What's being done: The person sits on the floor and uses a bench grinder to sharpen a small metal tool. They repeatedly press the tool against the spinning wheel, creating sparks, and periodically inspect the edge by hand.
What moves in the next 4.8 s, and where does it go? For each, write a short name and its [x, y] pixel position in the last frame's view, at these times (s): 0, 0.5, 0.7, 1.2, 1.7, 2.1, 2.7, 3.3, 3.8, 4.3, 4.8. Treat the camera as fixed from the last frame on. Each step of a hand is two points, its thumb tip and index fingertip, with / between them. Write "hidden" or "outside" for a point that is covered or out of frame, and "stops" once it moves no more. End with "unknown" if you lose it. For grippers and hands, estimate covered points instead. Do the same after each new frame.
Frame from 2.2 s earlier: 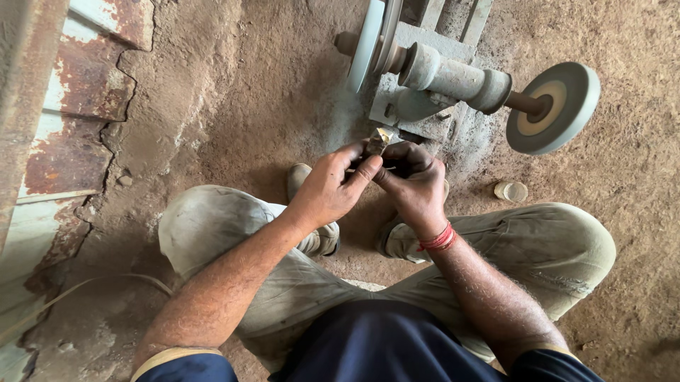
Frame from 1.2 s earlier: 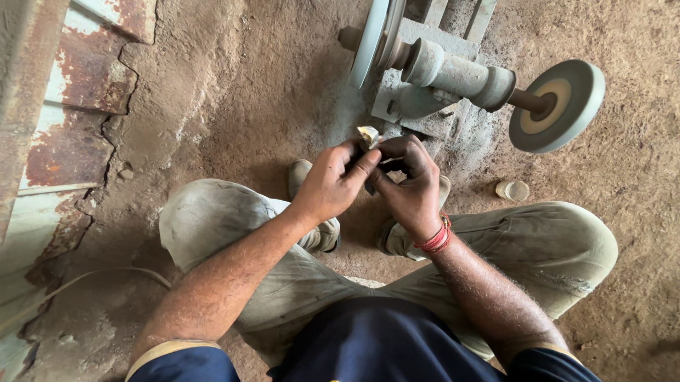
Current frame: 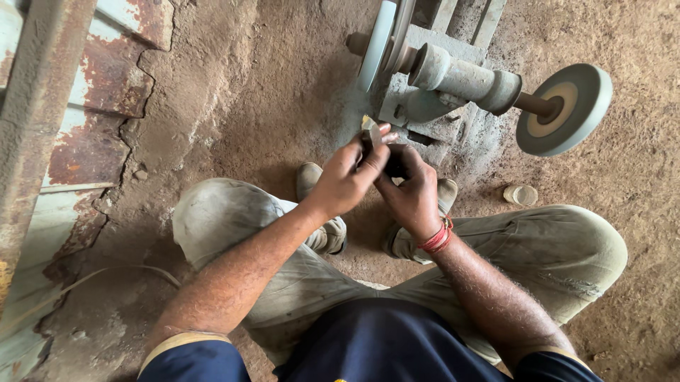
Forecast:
small metal lathe tool bit: [374, 139] [376, 145] [378, 148] [383, 159] [386, 149] [385, 146] [383, 145] [387, 162] [395, 171] [390, 164] [381, 165]
left hand: [380, 147]/[387, 129] [388, 157]/[396, 140] [391, 160]/[397, 139] [401, 172]/[398, 140] [395, 163]/[387, 148] [392, 158]/[388, 146] [381, 144]/[386, 152] [391, 155]/[381, 158] [404, 172]/[394, 165] [399, 162]/[392, 162] [369, 130]/[369, 145]
right hand: [373, 167]/[382, 150] [373, 166]/[387, 155] [374, 168]/[387, 156] [377, 169]/[383, 157] [373, 172]/[374, 164] [373, 172]/[373, 164] [385, 161]/[373, 160] [402, 153]/[384, 180] [406, 159]/[401, 198] [404, 156]/[388, 189] [394, 160]/[372, 187]

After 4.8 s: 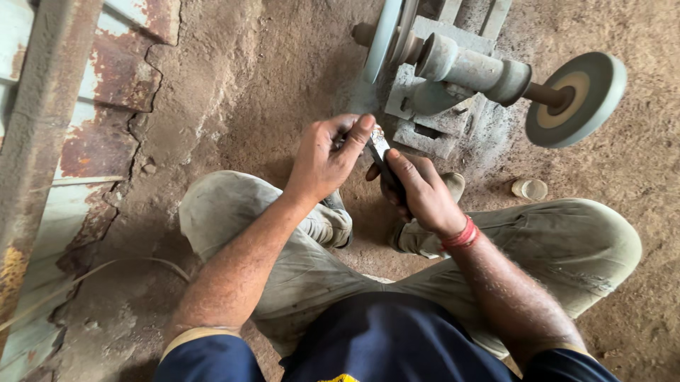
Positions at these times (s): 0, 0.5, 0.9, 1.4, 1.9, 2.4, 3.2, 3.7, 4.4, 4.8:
small metal lathe tool bit: [384, 157] [388, 168] [389, 167] [386, 168] [392, 174] [402, 183] [398, 149] [395, 164] [395, 167] [400, 166]
left hand: [370, 121]/[371, 137] [375, 132]/[375, 137] [366, 137]/[378, 131] [365, 135]/[378, 131] [383, 168]/[396, 157] [396, 178]/[403, 168] [383, 155]/[395, 130] [375, 137]/[385, 128] [376, 134]/[387, 135] [377, 143]/[390, 135]
right hand: [397, 152]/[374, 179] [399, 153]/[370, 184] [399, 151]/[370, 183] [397, 152]/[368, 187] [398, 156]/[374, 199] [403, 167]/[385, 215] [407, 154]/[399, 179] [407, 157]/[381, 181] [408, 158]/[380, 183] [417, 150]/[383, 186]

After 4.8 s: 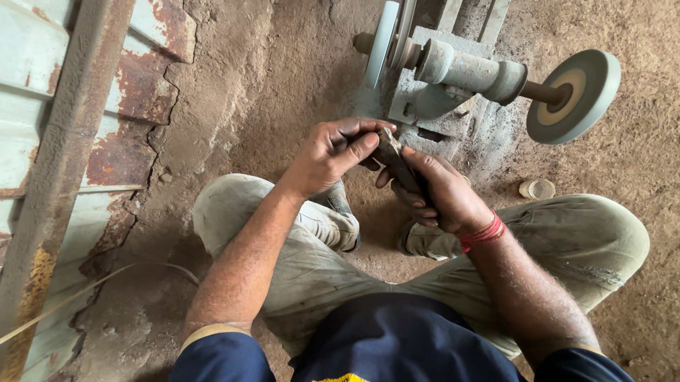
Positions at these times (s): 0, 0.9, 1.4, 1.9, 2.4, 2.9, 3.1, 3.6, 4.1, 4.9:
small metal lathe tool bit: [397, 162] [404, 151] [413, 164] [490, 171] [563, 183] [563, 170] [550, 164] [525, 178] [539, 177] [530, 164]
left hand: [373, 141]/[386, 134] [397, 161]/[417, 147] [414, 173]/[430, 160] [481, 175]/[504, 167] [546, 172]/[567, 183] [554, 168]/[560, 179] [537, 164]/[548, 174] [521, 183]/[524, 191] [545, 187]/[535, 186] [546, 166]/[531, 174]
right hand: [412, 146]/[383, 183] [404, 164]/[392, 156] [419, 183]/[413, 165] [493, 197]/[474, 201] [583, 206]/[560, 195] [571, 177]/[552, 181] [559, 171]/[544, 184] [539, 191]/[528, 189] [541, 195]/[530, 179] [534, 177]/[520, 177]

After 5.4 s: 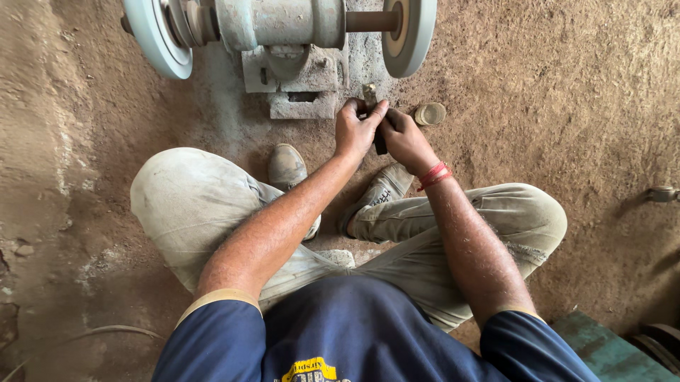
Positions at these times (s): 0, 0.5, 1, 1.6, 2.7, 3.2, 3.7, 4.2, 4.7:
small metal lathe tool bit: [373, 109] [388, 98] [396, 99] [395, 97] [393, 99] [395, 101] [387, 98] [396, 99] [394, 98]
left hand: [385, 104]/[375, 113] [392, 99]/[399, 112] [397, 100]/[398, 114] [396, 99]/[399, 114] [397, 97]/[400, 110] [397, 100]/[388, 120] [387, 102]/[394, 106] [396, 99]/[393, 118] [395, 97]/[395, 117]
right hand: [378, 117]/[372, 118] [399, 108]/[391, 126] [402, 104]/[399, 128] [401, 101]/[398, 128] [400, 100]/[397, 129] [403, 104]/[400, 130] [387, 109]/[381, 113] [400, 104]/[399, 128] [398, 104]/[405, 123]

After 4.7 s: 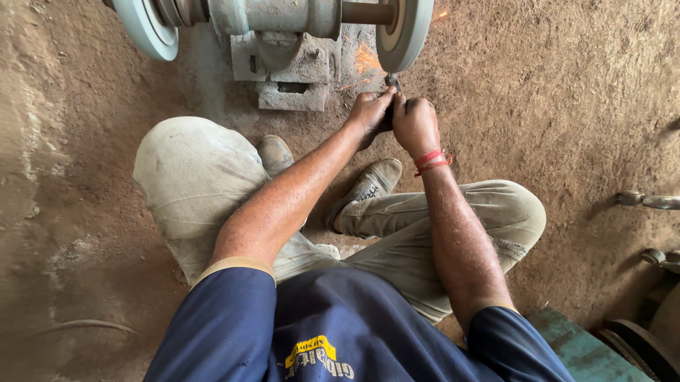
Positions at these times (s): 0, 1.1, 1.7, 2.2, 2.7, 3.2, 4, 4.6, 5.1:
left hand: [393, 88]/[392, 108] [398, 104]/[390, 109] [398, 97]/[392, 111] [399, 97]/[390, 113] [400, 97]/[390, 112] [398, 97]/[389, 111] [395, 100]/[387, 105] [397, 97]/[385, 105] [391, 92]/[387, 103]
right hand: [398, 94]/[403, 114] [384, 119]/[384, 123] [392, 107]/[393, 116] [392, 108]/[394, 116] [391, 106]/[393, 114] [390, 106]/[393, 116] [382, 113]/[385, 111] [386, 108]/[389, 102] [388, 105]/[394, 108]

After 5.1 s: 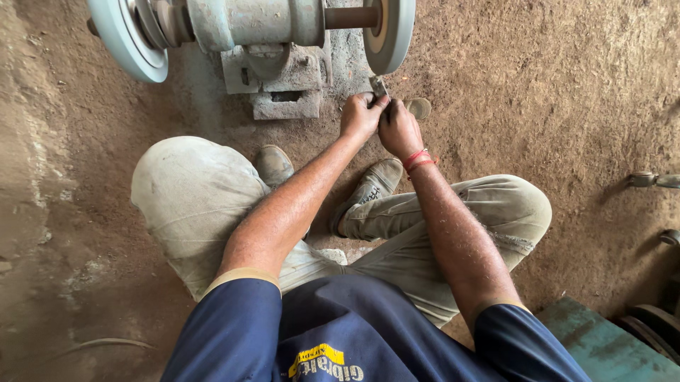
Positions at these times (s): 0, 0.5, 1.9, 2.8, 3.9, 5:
left hand: [386, 97]/[383, 108] [387, 102]/[384, 103] [394, 97]/[397, 101] [390, 98]/[395, 104] [390, 101]/[390, 107] [376, 95]/[379, 104]
right hand: [383, 110]/[390, 112] [385, 112]/[389, 110] [401, 89]/[395, 100] [402, 83]/[398, 96] [398, 88]/[391, 101] [377, 107]/[378, 101]

